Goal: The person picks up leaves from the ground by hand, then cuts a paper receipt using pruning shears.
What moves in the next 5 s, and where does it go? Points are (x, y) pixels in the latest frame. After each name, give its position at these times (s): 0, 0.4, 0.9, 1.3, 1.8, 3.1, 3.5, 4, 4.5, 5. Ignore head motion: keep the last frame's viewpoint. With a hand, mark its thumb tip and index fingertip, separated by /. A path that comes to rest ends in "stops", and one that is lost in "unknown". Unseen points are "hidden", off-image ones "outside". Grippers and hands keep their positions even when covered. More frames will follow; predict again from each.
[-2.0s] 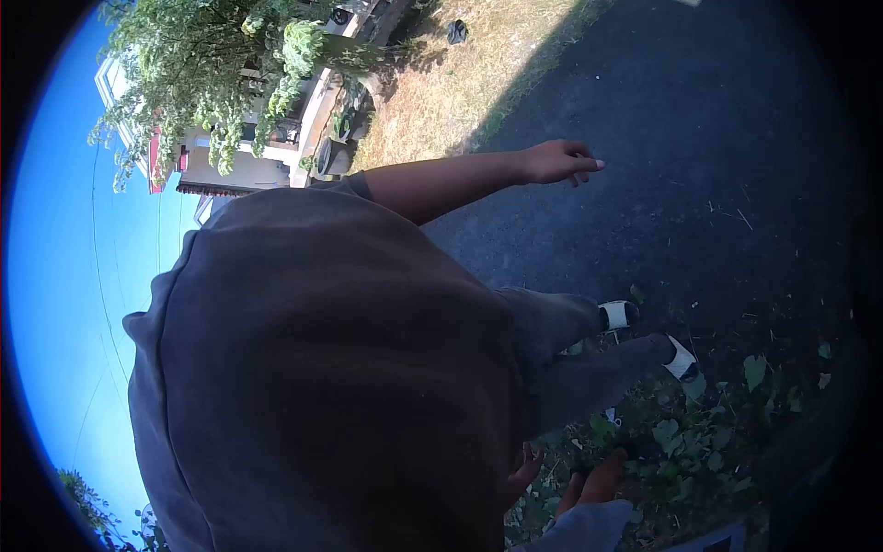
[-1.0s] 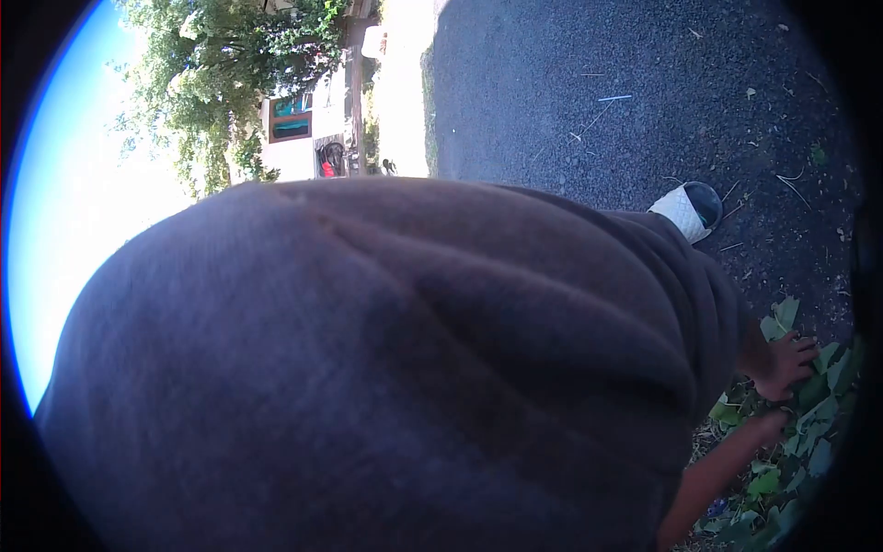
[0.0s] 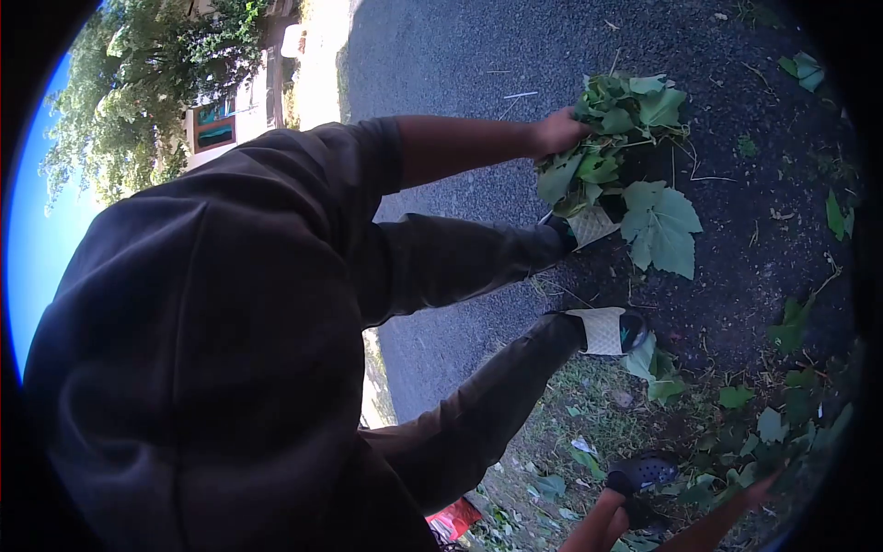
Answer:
large bundle of green leaves: (614, 131) (666, 165) (703, 186) (699, 271) (661, 155) (723, 350) (723, 350) (723, 350) (723, 350) (734, 425)
left hand: (604, 135)/(611, 130) (649, 171)/(657, 164) (689, 149)/(718, 118) (676, 276)/(698, 264) (621, 143)/(627, 114) (681, 517)/(701, 460) unknown
right hand: (796, 443)/(798, 450) (790, 384)/(795, 390) (739, 249)/(747, 243) unknown

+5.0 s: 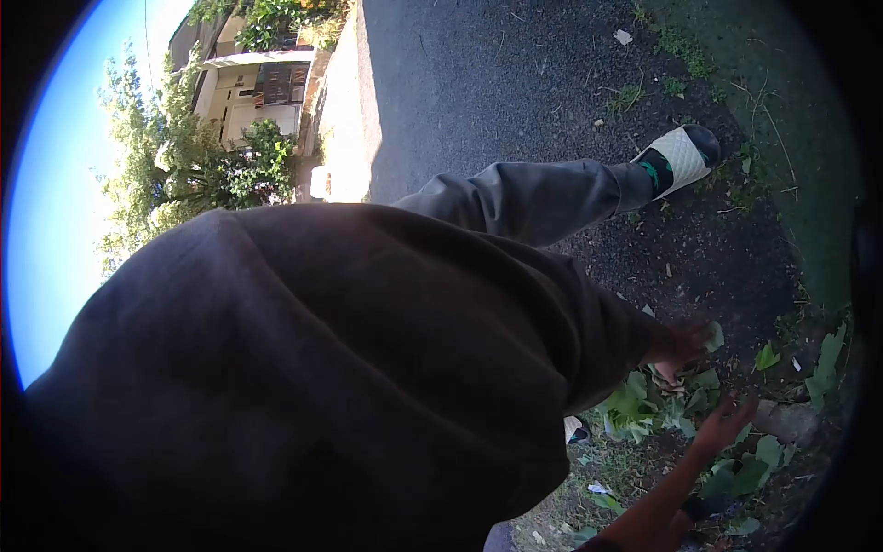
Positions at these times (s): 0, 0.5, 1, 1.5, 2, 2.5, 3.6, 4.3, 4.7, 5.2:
large bundle of green leaves: (655, 400) (642, 370) (635, 372) (619, 367) (614, 382) (619, 373) (206, 279) (417, 336) (405, 342) (393, 365)
left hand: (649, 384)/(674, 367) (617, 320)/(636, 293) (651, 210)/(640, 193) (665, 192)/(662, 185) (686, 188)/(686, 184) (670, 226)/(674, 219) (258, 248)/(293, 252) (390, 333)/(407, 328) (374, 328)/(389, 326) (359, 356)/(372, 353)
right hand: (736, 394)/(754, 389) (784, 357)/(801, 353) (659, 398)/(668, 381) (621, 376)/(644, 368) (609, 409)/(630, 401) (594, 351)/(596, 359) (232, 344)/(254, 307) (666, 324)/(699, 328) (615, 370)/(627, 363) (613, 379)/(626, 370)

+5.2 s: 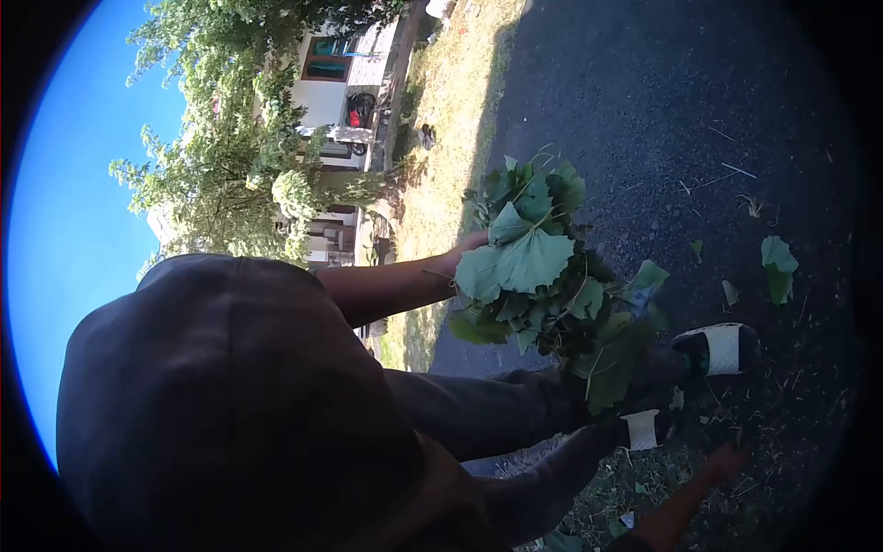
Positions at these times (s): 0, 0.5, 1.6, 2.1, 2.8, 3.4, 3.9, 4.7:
large bundle of green leaves: (545, 276) (507, 329) (481, 369) (479, 376) (324, 400) (326, 443) (320, 467) (327, 500)
small green leaf sprig: (778, 268) hidden (656, 317) hidden hidden hidden hidden hidden
left hand: (496, 233)/(525, 239) (470, 311)/(488, 312) (457, 367)/(471, 363) (419, 373)/(430, 366) (327, 440)/(332, 431) (323, 456)/(327, 451) (318, 474)/(322, 471) (332, 511)/(334, 507)
right hand: (736, 435)/(751, 435) (772, 282)/(778, 267) (674, 329)/(676, 304) (568, 354)/(576, 350) (338, 430)/(349, 431) (331, 448)/(339, 452) (319, 465)/(324, 468) (319, 492)/(322, 495)

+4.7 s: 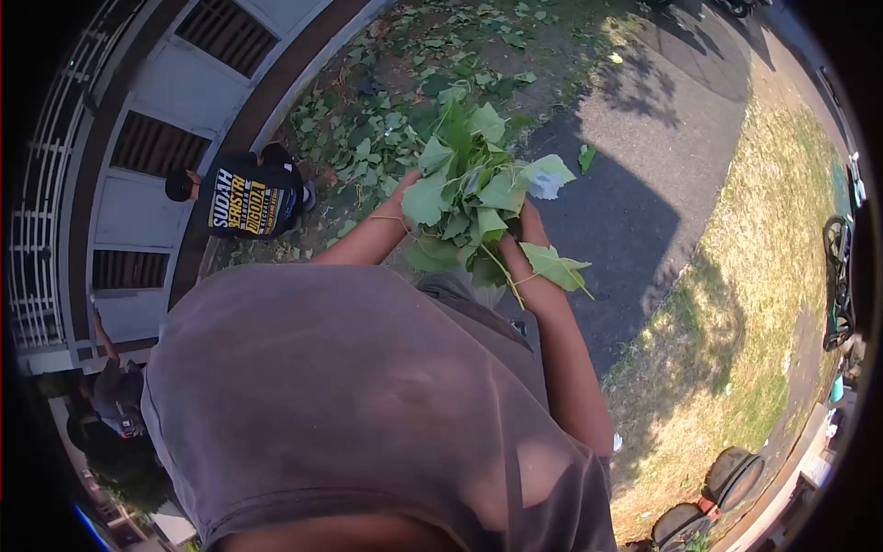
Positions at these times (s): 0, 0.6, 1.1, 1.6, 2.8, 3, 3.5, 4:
large bundle of green leaves: (476, 193) (464, 130) stops
left hand: (427, 161)/(457, 166) outside unknown
right hand: (496, 228)/(509, 194) (593, 76)/(588, 82) (630, 22)/(627, 29) outside outside outside (590, 14)/(591, 19) (601, 63)/(603, 68)

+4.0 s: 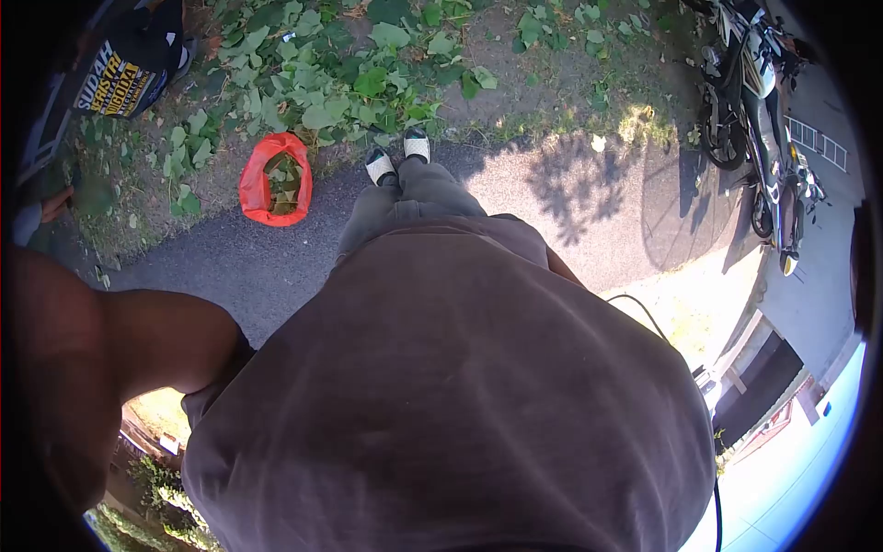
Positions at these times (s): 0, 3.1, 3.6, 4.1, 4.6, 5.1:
right hand: (510, 225)/(509, 223) (381, 69)/(378, 64) (382, 78)/(381, 70) (367, 73)/(370, 71) (375, 84)/(376, 82) (360, 116)/(361, 112)

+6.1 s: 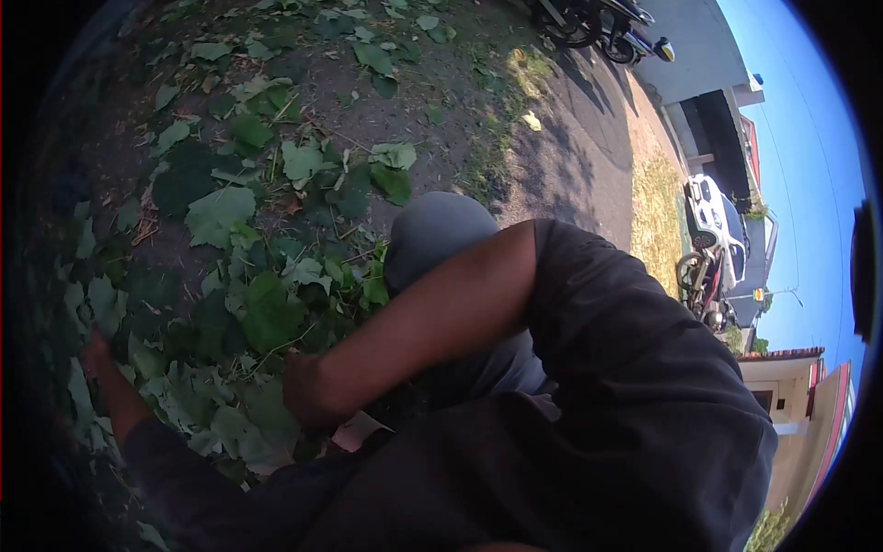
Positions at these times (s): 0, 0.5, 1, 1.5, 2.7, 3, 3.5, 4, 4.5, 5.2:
handful of broad green leaves: (90, 310) (90, 310) (90, 310) (86, 346) (220, 378) stops
leafy green vine cutting: hidden (166, 542) (166, 542) (166, 542) (166, 542) (166, 542) (166, 542) (159, 536) (167, 473) (156, 400)
left hand: (93, 321)/(80, 345) (107, 330)/(93, 350) (121, 344)/(74, 349) (119, 355)/(90, 338) (189, 456)/(171, 427) (162, 518)/(164, 543) (179, 529)/outside (180, 531)/(176, 542) (208, 474)/(198, 468) (119, 434)/(111, 433)
right hand: (339, 419)/(327, 405) (325, 402)/(305, 389) (326, 411)/(295, 394) (334, 379)/(312, 360) (318, 399)/(290, 382) (311, 384)/(294, 367) (323, 322)/(316, 309) (295, 409)/(273, 395) (291, 412)/(272, 392) (293, 389)/(274, 367)

